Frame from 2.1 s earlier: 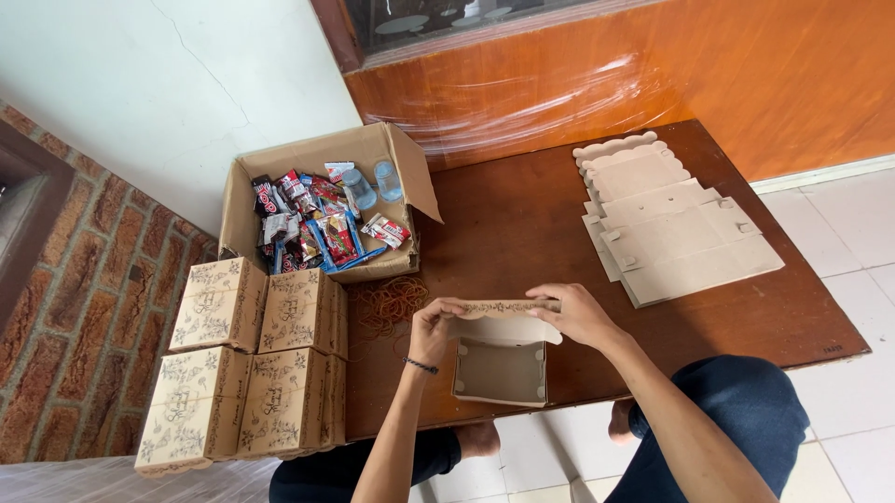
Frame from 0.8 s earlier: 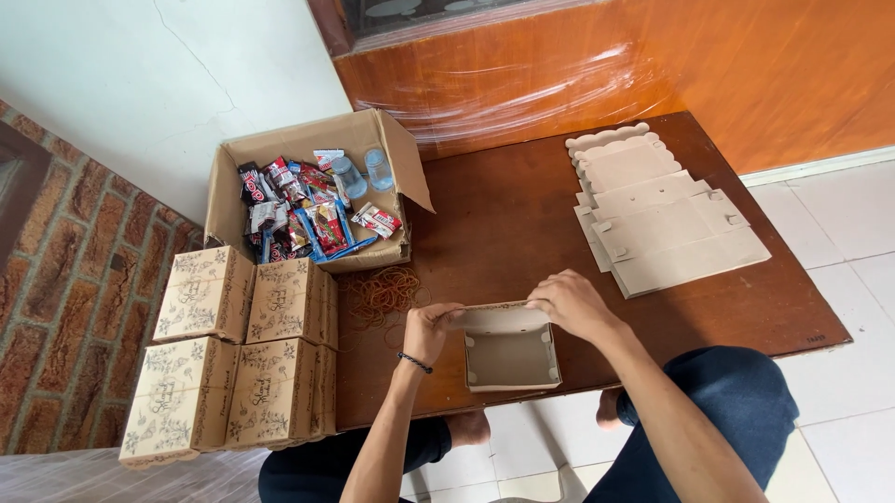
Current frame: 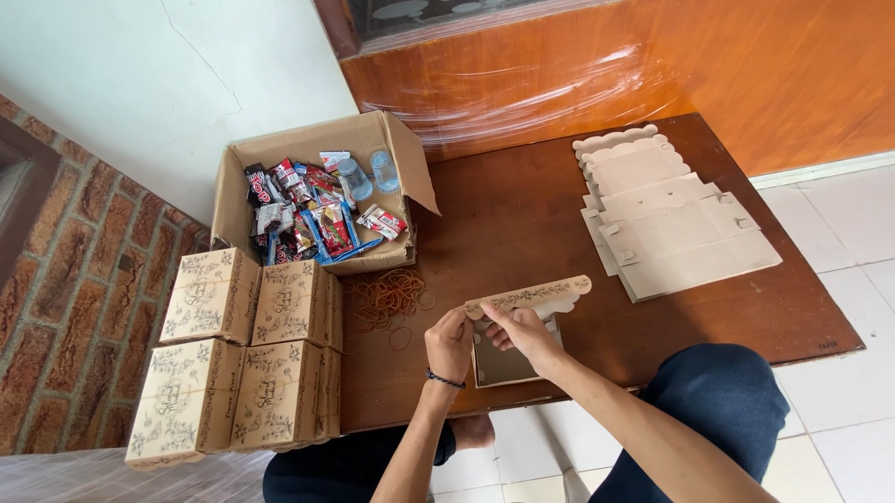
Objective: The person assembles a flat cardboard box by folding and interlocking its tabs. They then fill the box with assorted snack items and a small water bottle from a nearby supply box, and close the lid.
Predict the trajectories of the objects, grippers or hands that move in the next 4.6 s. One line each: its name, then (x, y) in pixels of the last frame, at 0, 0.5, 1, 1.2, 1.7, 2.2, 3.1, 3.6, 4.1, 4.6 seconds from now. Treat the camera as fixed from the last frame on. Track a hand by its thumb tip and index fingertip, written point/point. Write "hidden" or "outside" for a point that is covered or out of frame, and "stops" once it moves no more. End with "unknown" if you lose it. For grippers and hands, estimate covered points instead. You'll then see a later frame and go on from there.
kraft snack box with scalloped lid: (517, 340) (527, 329) (533, 320) stops
right hand: (483, 304)/(484, 330) (485, 310)/(490, 315) (489, 309)/(493, 316) (492, 311)/(491, 308) (491, 310)/(485, 308) (490, 313)/(481, 310) (491, 315)/(487, 314) (496, 307)/(488, 302) stops

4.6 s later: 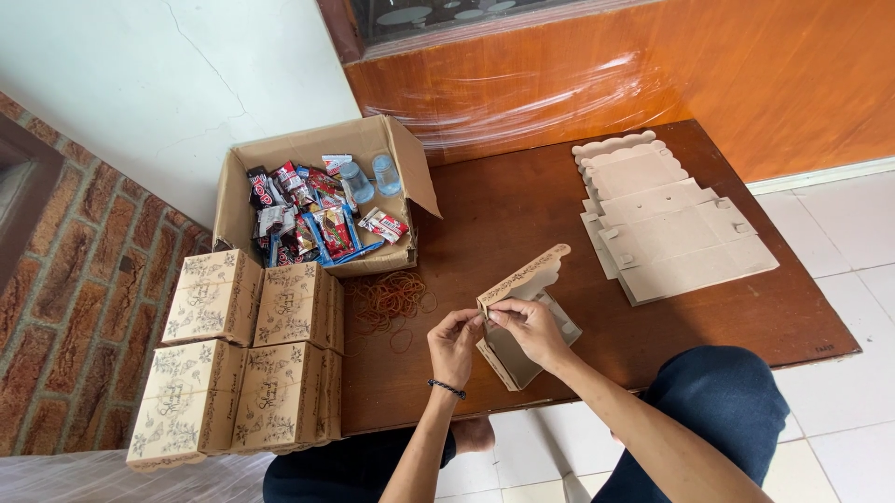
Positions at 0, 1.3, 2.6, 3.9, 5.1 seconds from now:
kraft snack box with scalloped lid: (527, 324) (521, 336) (527, 327) (483, 343) (463, 338)
left hand: (484, 315)/(484, 312) (478, 314)/(484, 312) (484, 311)/(478, 299) (500, 329)/(505, 345) (494, 327)/(500, 325)
right hand: (491, 312)/(484, 309) (489, 317)/(481, 312) (543, 325)/(541, 331) (513, 316)/(515, 312) (502, 325)/(499, 321)

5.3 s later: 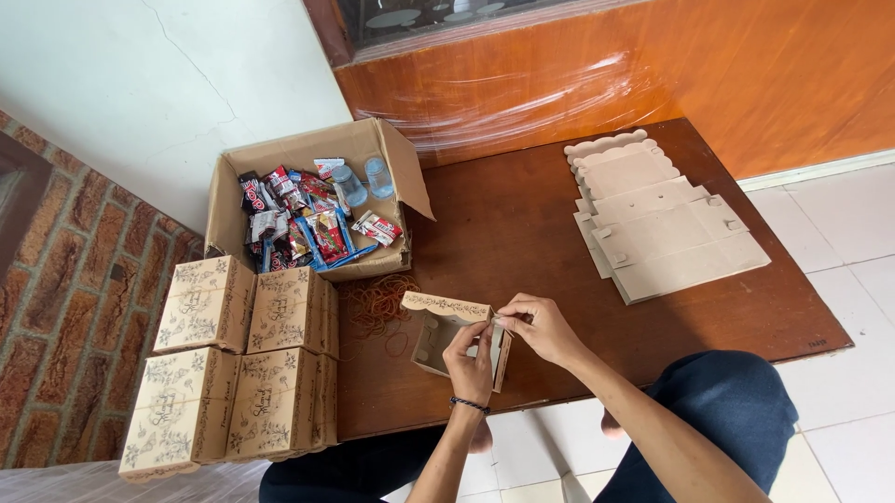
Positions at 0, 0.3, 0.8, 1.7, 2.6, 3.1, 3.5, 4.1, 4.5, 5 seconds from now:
kraft snack box with scalloped lid: (457, 338) (455, 340) (451, 340) (448, 341) (453, 342) (453, 341) (454, 341) (455, 337) (464, 338) (484, 340)
left hand: (488, 327)/(493, 324) (492, 327)/(494, 327) (488, 328)/(491, 324) (490, 332)/(489, 324) (483, 330)/(490, 325) (482, 331)/(490, 326) (484, 331)/(490, 327) (482, 325)/(490, 328) (497, 329)/(508, 315) (499, 386)/(495, 362)
right hand: (498, 323)/(492, 318) (501, 321)/(497, 317) (496, 324)/(491, 322) (496, 324)/(490, 322) (495, 326)/(489, 321) (495, 326)/(487, 324) (496, 330)/(487, 327) (492, 342)/(486, 303) (508, 325)/(498, 301) (523, 303)/(526, 273)

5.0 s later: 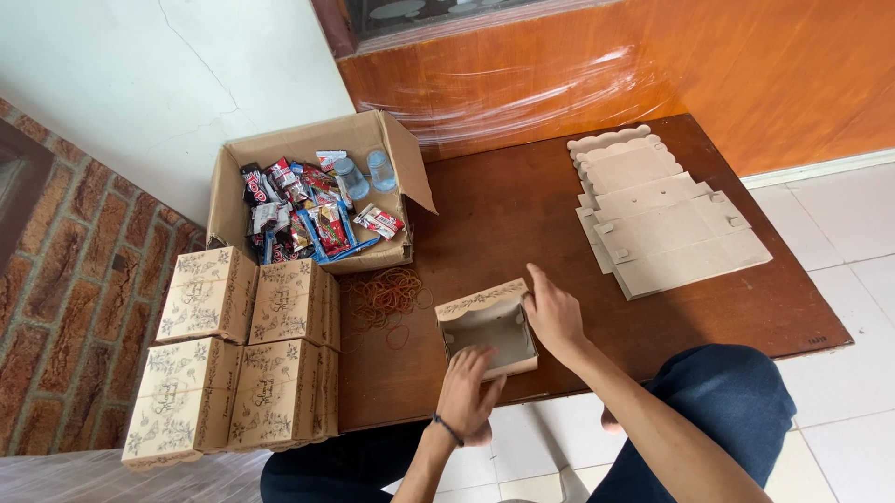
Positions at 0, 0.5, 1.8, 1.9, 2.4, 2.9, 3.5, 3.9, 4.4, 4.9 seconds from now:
red and gold snack packet: (330, 228) (330, 228) (330, 228) (330, 228) (330, 228) (326, 214) (331, 220) (326, 223) (322, 212) (474, 332)
left hand: (502, 376)/(498, 352) (484, 387)/(490, 371) (381, 245)/(375, 231) (372, 238)/(363, 224) (334, 237)/(335, 229) (329, 235)/(335, 224) (329, 227)/(323, 208) (334, 230)/(306, 230) (330, 217)/(326, 219) (471, 343)/(462, 326)
right hand: (527, 294)/(530, 265) (508, 313)/(511, 290) (516, 337)/(512, 304) (519, 342)/(512, 306) (519, 354)/(515, 316) (520, 352)/(518, 316) (519, 352)/(514, 316) (521, 354)/(517, 318) (520, 352)/(517, 317) (483, 335)/(483, 311)

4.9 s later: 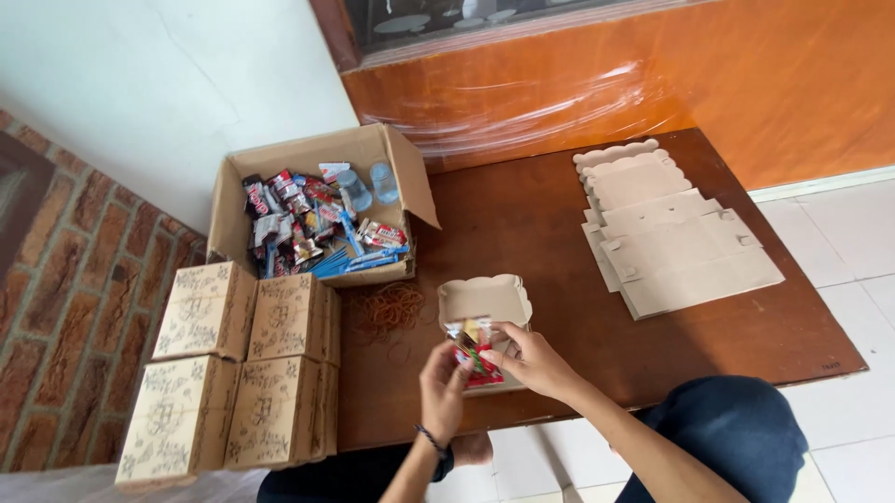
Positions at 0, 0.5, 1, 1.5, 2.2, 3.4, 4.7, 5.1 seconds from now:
red and gold snack packet: (475, 351) (497, 344) (482, 364) (477, 372) (475, 370) stops
blue snack bar packet: (378, 256) (378, 256) (378, 256) (378, 256) (378, 256) (378, 256) (381, 257) (354, 231)
left hand: (473, 362)/(464, 343) (488, 406)/(437, 372) (475, 404)/(453, 378) (477, 406)/(456, 380) (477, 412)/(448, 378) (379, 268)/(369, 245) (388, 252)/(374, 267) (357, 258)/(363, 245)
right hand: (486, 354)/(485, 328) (500, 341)/(508, 341) (483, 358)/(499, 358) (480, 364)/(488, 370) (483, 359)/(498, 349) (536, 367)/(533, 335) (526, 367)/(527, 339) (524, 365)/(527, 342)

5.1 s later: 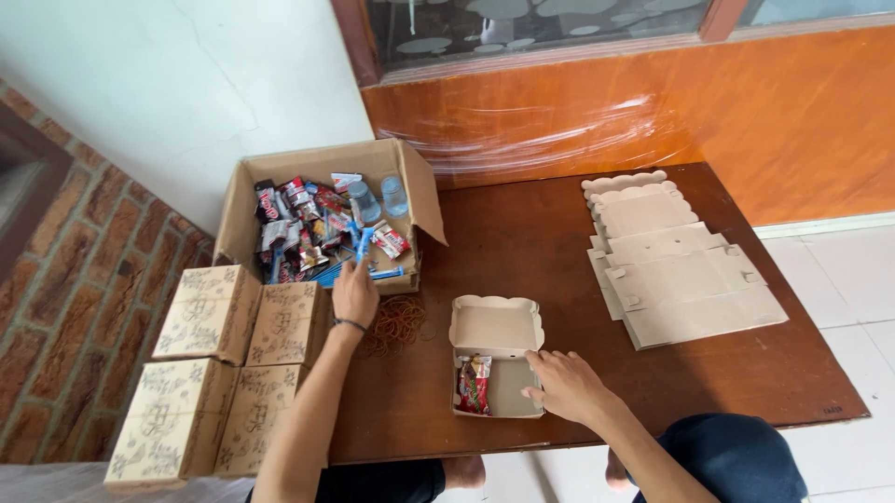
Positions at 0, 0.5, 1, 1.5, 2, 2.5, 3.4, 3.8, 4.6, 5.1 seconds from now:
blue snack bar packet: (364, 246) (496, 367) (507, 363) (499, 373) (484, 371) (470, 367) (482, 376) (491, 375) (478, 387) (481, 388)
left hand: (365, 272)/(371, 260) (474, 416)/(491, 405) (469, 402)/(477, 396) (498, 444)/(462, 389) (481, 423)/(460, 388) (485, 422)/(463, 389) (491, 426)/(457, 393) (481, 434)/(452, 394) (485, 440)/(466, 397) (477, 446)/(458, 396)
right hand: (526, 390)/(530, 367) (492, 377)/(488, 376) (509, 349)/(513, 361) (497, 373)/(507, 380) (475, 375)/(489, 383) (467, 373)/(479, 383) (477, 389)/(498, 390) (498, 400)/(515, 392) (481, 397)/(485, 405) (483, 388)/(498, 402)

